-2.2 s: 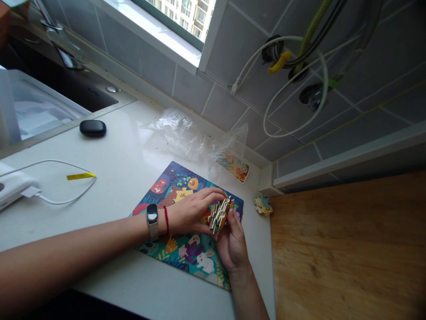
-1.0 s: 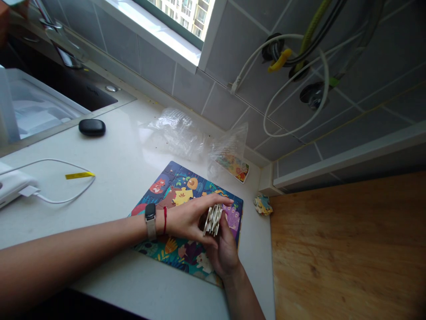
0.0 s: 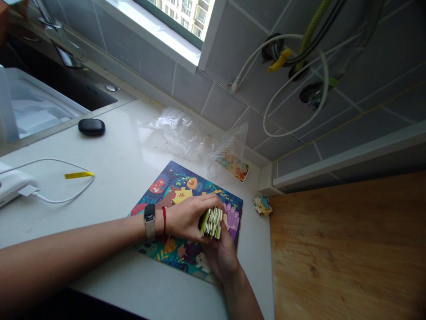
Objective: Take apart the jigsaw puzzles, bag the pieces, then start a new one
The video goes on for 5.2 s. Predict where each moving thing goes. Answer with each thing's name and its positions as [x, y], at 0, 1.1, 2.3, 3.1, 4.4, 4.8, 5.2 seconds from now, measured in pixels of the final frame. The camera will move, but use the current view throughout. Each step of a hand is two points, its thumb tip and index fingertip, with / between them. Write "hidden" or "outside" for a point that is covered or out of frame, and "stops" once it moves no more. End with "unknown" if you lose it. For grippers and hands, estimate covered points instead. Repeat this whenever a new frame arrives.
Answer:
stack of yellow-orange puzzle pieces: [212, 223] [222, 216] [226, 215] [226, 218] [232, 213] stops
left hand: [217, 248]/[223, 216] [219, 231]/[230, 207] [215, 222]/[225, 201] [221, 235]/[228, 208] [209, 218]/[221, 209] [208, 215]/[218, 205] [208, 211]/[218, 193]
right hand: [221, 214]/[203, 211] [226, 209]/[229, 197] [237, 206]/[234, 203] [237, 207]/[227, 204] [239, 203]/[238, 203] [226, 206]/[229, 201] [232, 205]/[236, 201]

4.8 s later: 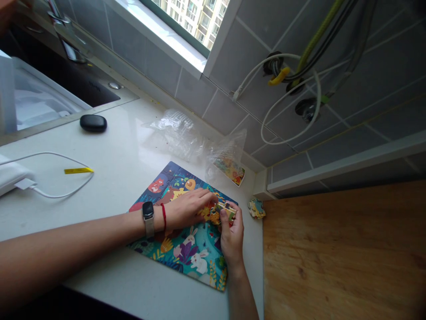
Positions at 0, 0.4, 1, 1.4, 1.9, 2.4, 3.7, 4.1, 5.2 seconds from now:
stack of yellow-orange puzzle pieces: [225, 212] [228, 212] [213, 215] [210, 212] [212, 213] [209, 222] [208, 219] [207, 219] [223, 224]
loose yellow puzzle piece: [178, 194] [178, 194] [178, 194] [178, 194] [178, 194] [178, 194] [178, 194] [178, 194] [201, 198]
small bunch of yellow puzzle pieces: hidden hidden [177, 227] [177, 227] [177, 227] [177, 227] [177, 227] [184, 219] [213, 212]
left hand: [205, 216]/[216, 206] [205, 213]/[215, 195] [202, 208]/[220, 188] [209, 191]/[218, 182] [214, 196]/[220, 191] [215, 209]/[225, 200] [208, 208]/[216, 192] [179, 223]/[201, 192] [216, 206]/[209, 197]
right hand: [223, 208]/[225, 203] [229, 207]/[232, 203] [213, 213]/[216, 202] [206, 214]/[214, 198] [202, 217]/[217, 197] [196, 221]/[205, 209] [195, 227]/[204, 214] [195, 226]/[204, 214] [217, 238]/[217, 216]

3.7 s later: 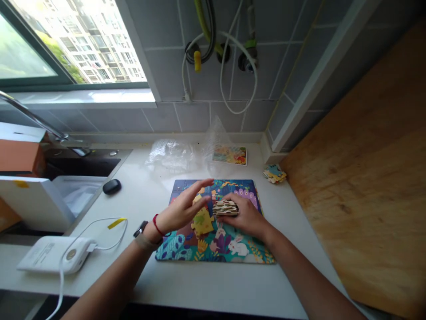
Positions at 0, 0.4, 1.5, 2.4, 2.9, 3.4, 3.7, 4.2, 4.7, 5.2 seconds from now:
stack of yellow-orange puzzle pieces: [225, 208] [225, 209] [233, 205] [232, 200] [232, 197] [230, 204] [230, 202] [230, 205] [263, 195] [284, 200]
loose yellow puzzle piece: [198, 200] [198, 200] [212, 195] hidden hidden hidden hidden hidden hidden hidden
small bunch of yellow puzzle pieces: [202, 222] [204, 218] [219, 200] hidden hidden hidden hidden hidden hidden hidden
left hand: [211, 199]/[215, 183] [205, 224]/[207, 190] [221, 194]/[212, 190] [225, 188]/[224, 185] [225, 191]/[227, 190] [226, 188]/[226, 182] [221, 188]/[228, 185] [218, 188]/[230, 181] [216, 188]/[228, 183] [219, 190]/[232, 190]
right hand: [217, 220]/[220, 206] [217, 220]/[220, 205] [228, 218]/[226, 201] [219, 209]/[227, 198] [223, 207]/[234, 190] [220, 213]/[226, 188] [222, 211]/[225, 190] [221, 211]/[220, 199] [254, 200]/[254, 187] [280, 207]/[277, 196]

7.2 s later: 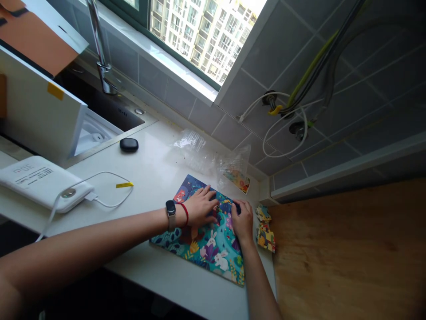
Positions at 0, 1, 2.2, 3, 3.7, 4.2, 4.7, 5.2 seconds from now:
blue and purple puzzle corner pieces: [235, 209] [237, 217] [240, 217] [245, 218] [245, 216] [241, 210] stops
left hand: [216, 223]/[218, 207] [219, 210]/[221, 198] [222, 212]/[227, 206] [248, 218]/[244, 220] [250, 217]/[247, 221] [245, 211]/[243, 216] [243, 208]/[243, 211] [242, 206]/[241, 211]
right hand: [234, 204]/[232, 201] [251, 209]/[243, 203] [249, 206]/[246, 208] [255, 209]/[253, 210] [256, 207]/[253, 204] [259, 205]/[253, 219] [260, 205]/[255, 218] [254, 205]/[253, 218]

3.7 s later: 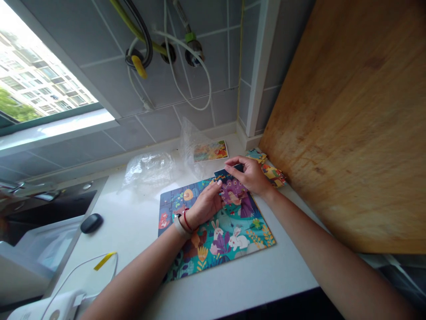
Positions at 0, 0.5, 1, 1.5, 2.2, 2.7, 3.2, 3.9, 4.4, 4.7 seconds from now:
blue and purple puzzle corner pieces: [230, 181] [223, 179] [221, 178] [221, 178] [221, 178] [220, 179] [217, 182] stops
left hand: [225, 182]/[230, 186] [221, 180]/[225, 184] [218, 178]/[222, 180] [216, 178]/[219, 182] [215, 177]/[220, 181] [215, 177]/[222, 178] [217, 179]/[218, 183] [223, 184]/[220, 183] [226, 186]/[226, 181] [227, 189]/[227, 181]
right hand: [225, 166]/[224, 165] [226, 162]/[238, 177] [226, 161]/[239, 175] [225, 166]/[236, 176] [224, 166]/[235, 175] [222, 166]/[231, 176] [215, 177]/[224, 176] [218, 173]/[221, 174] [217, 173]/[222, 175] [216, 177]/[223, 175]

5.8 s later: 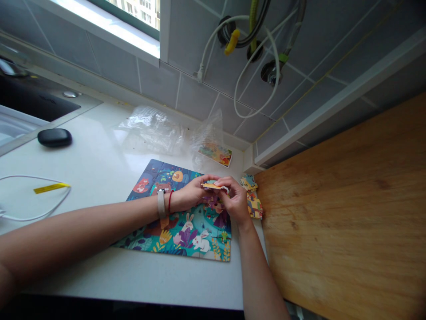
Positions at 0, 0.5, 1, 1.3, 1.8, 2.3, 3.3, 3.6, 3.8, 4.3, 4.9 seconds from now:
blue and purple puzzle corner pieces: [214, 189] [219, 183] [213, 185] [213, 185] [206, 180] [203, 179] [203, 186] [203, 188] stops
purple and teal puzzle pieces: [221, 220] [221, 220] [221, 220] [221, 220] [221, 220] [222, 217] [230, 226] [236, 229] [231, 225] [234, 226] [219, 253]
left hand: [222, 193]/[221, 183] [222, 199]/[223, 181] [211, 175]/[215, 173] [214, 182]/[216, 173] [214, 182]/[212, 171] [213, 182]/[215, 169] [211, 185]/[213, 179] [211, 183]/[213, 180] [211, 184]/[214, 181] [211, 187]/[214, 183] [210, 190]/[214, 183]
right hand: [217, 187]/[216, 188] [224, 179]/[227, 175] [214, 183]/[216, 176] [218, 182]/[221, 173] [217, 237]/[218, 205] [221, 233]/[227, 202] [226, 236]/[233, 225] [228, 223]/[235, 228] [224, 224]/[231, 223] [223, 228]/[236, 225] [221, 264]/[221, 242]

